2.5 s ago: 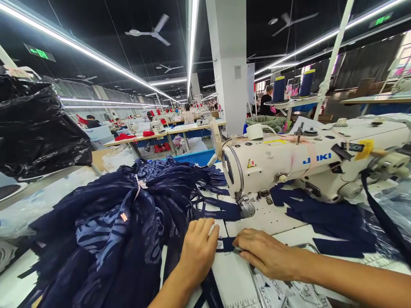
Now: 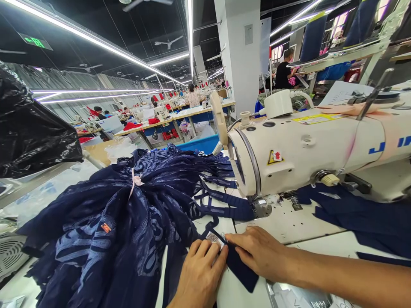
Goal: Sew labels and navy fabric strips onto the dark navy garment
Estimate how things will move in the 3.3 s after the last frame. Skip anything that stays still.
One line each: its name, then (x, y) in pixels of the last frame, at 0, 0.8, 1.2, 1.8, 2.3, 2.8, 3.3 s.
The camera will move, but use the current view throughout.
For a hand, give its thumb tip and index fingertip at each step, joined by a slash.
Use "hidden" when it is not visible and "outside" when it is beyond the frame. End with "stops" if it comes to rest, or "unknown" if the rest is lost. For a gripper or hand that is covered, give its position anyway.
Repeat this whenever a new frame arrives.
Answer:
navy fabric strip with white label: (234, 261) (237, 253) (205, 222) (188, 233) (189, 232) (191, 236) (195, 234)
small metal thread snips: hidden (286, 229) (295, 232) stops
left hand: (219, 258)/(230, 249) (222, 252)/(227, 254) (213, 236)/(211, 248) (200, 249)/(200, 253) (199, 246)/(197, 255) (197, 244)/(196, 256) (205, 250)/(200, 269)
right hand: (240, 248)/(228, 248) (288, 230)/(275, 218) (249, 252)/(246, 255) (206, 241)/(208, 243) (215, 246)/(208, 241) (210, 234)/(207, 238) (217, 235)/(217, 244)

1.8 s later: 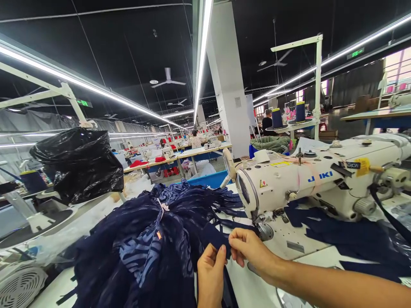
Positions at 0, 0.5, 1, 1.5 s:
left hand: (227, 246)/(225, 257) (226, 246)/(224, 258) (225, 243)/(223, 258) (231, 246)/(228, 267)
right hand: (230, 243)/(231, 247) (236, 249)/(231, 247) (231, 243)/(229, 247) (237, 244)/(237, 253)

